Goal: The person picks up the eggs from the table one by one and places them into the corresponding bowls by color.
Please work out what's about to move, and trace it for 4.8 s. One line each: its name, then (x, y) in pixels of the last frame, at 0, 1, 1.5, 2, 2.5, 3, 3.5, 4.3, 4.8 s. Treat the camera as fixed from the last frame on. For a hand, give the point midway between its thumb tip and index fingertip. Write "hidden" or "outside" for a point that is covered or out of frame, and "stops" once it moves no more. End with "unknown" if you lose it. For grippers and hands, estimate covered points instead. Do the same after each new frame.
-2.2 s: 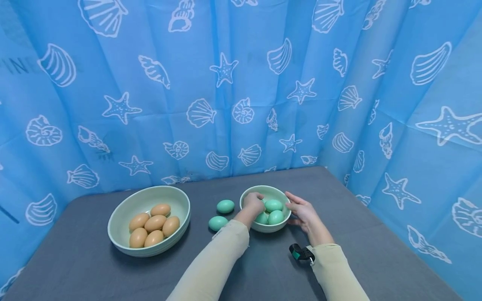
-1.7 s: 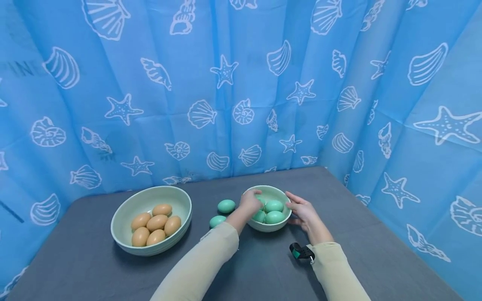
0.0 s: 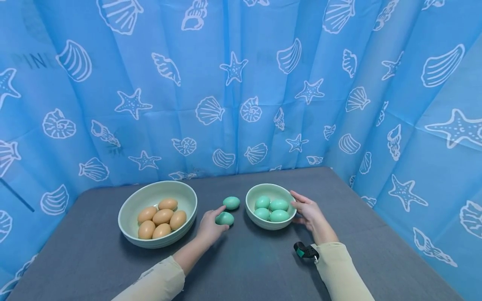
green egg: (224, 219) (226, 217) (225, 217) (224, 218) (226, 217) (238, 209) (261, 201) (272, 205) (274, 208)
left hand: (232, 215) (236, 215) (236, 214) (234, 217) (237, 214) (249, 207) (270, 198) (283, 205) (284, 208)

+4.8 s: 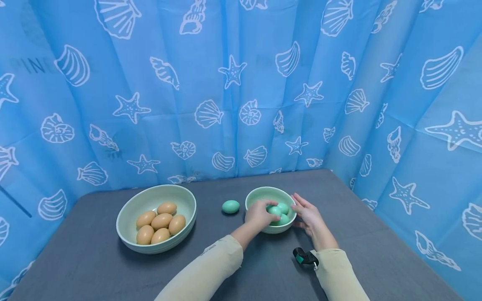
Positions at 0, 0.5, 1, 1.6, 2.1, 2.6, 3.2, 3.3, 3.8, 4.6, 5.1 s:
left hand: (284, 211) (282, 211) (273, 204) (247, 195) (241, 202) stops

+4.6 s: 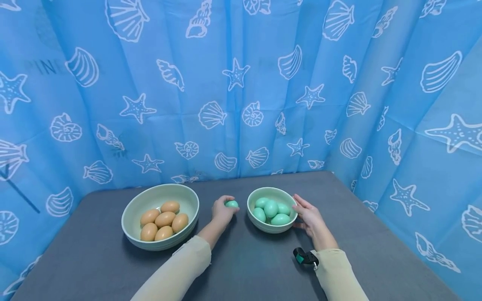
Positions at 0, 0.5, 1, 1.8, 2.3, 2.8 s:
green egg: (231, 205) (234, 205) (240, 204) (260, 208) (267, 214) (268, 217)
left hand: (241, 203) (244, 204) (251, 203) (271, 209) (277, 215) (278, 217)

